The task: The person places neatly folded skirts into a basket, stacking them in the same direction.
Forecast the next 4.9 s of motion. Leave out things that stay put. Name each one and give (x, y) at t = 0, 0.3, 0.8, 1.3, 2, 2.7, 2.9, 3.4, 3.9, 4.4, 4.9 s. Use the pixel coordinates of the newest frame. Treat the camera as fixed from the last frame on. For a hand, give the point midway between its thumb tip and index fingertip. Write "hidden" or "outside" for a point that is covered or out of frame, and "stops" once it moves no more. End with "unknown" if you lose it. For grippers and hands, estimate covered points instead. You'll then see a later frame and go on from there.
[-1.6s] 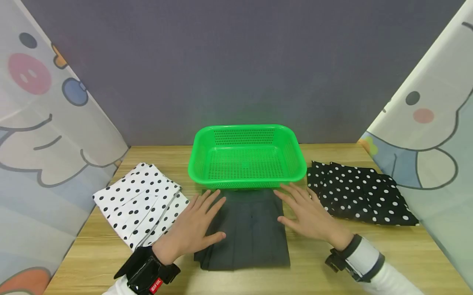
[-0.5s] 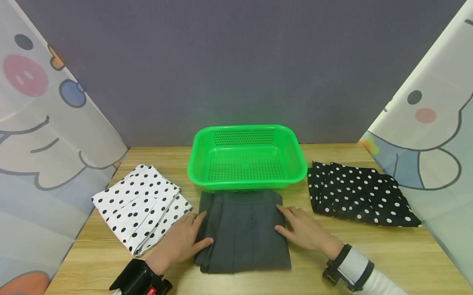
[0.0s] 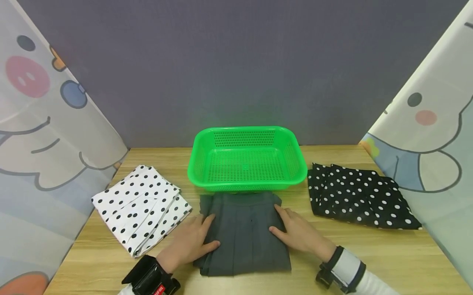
folded dark gray pleated skirt: (243, 233) (243, 233) (243, 233) (242, 232) (244, 232) (247, 232) (248, 229) (248, 226) (249, 208) (250, 187) (248, 168)
left hand: (214, 232) (217, 233) (220, 233) (220, 235) (219, 234) (219, 238) (218, 237) (215, 236) (213, 216) (219, 192) (220, 170)
right hand: (274, 220) (271, 220) (268, 219) (265, 225) (268, 226) (276, 228) (278, 225) (281, 224) (284, 206) (280, 183) (276, 162)

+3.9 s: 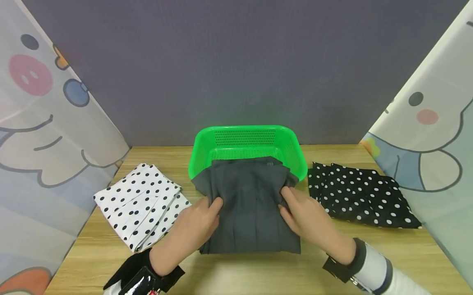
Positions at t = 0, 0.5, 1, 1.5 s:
folded dark gray pleated skirt: (248, 206) (250, 185) (248, 166) (247, 150)
left hand: (213, 214) (219, 190) (220, 169) (223, 150)
right hand: (284, 205) (280, 182) (276, 161) (274, 142)

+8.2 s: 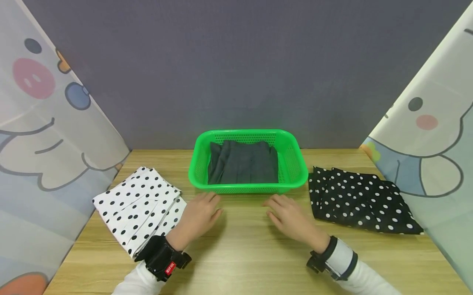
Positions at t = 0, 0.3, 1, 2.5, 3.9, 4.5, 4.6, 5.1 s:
folded white skirt with black polka dots: (142, 211) (142, 211) (142, 211) (161, 219) (186, 230) (203, 234) stops
left hand: (218, 209) (196, 207) (144, 203) (151, 222) (156, 230) (171, 240) (172, 239) (165, 229)
right hand: (265, 213) (264, 216) (264, 218) (260, 219) (258, 222) (245, 239) (244, 240) (238, 240)

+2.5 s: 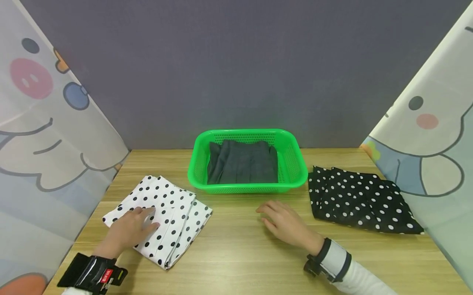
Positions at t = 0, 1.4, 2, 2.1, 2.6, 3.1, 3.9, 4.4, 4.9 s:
folded white skirt with black polka dots: (160, 220) (185, 231) (202, 235) (203, 236) (201, 235) (202, 235) (235, 234) (250, 234) (253, 234)
left hand: (150, 222) (155, 230) (170, 240) (171, 239) (164, 229) (165, 232) (198, 239) (215, 241) (218, 240)
right hand: (259, 220) (257, 222) (245, 239) (243, 241) (237, 240) (234, 249) (270, 243) (285, 240) (288, 238)

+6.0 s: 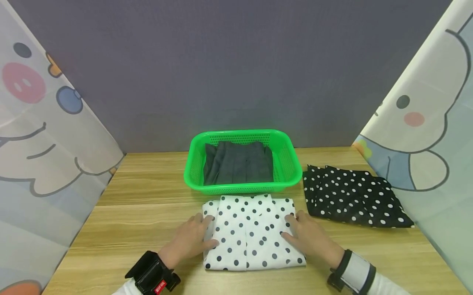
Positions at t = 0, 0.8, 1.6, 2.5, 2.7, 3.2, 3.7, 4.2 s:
folded white skirt with black polka dots: (251, 233) (252, 233) (251, 233) (252, 234) (253, 232) (250, 217) (246, 196) (248, 195)
left hand: (213, 235) (217, 235) (220, 235) (216, 240) (214, 239) (209, 226) (206, 202) (207, 200)
right hand: (285, 230) (280, 231) (279, 231) (286, 233) (289, 230) (288, 217) (284, 197) (284, 194)

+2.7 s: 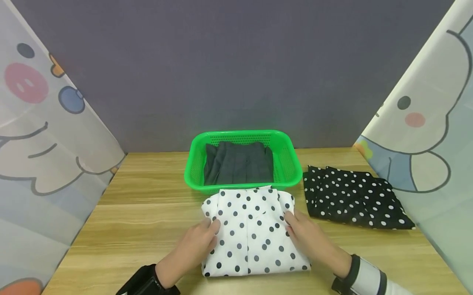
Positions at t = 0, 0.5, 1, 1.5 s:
folded white skirt with black polka dots: (252, 232) (249, 217) (246, 196) (248, 195)
left hand: (214, 238) (208, 226) (206, 202) (207, 200)
right hand: (288, 231) (288, 218) (283, 197) (284, 194)

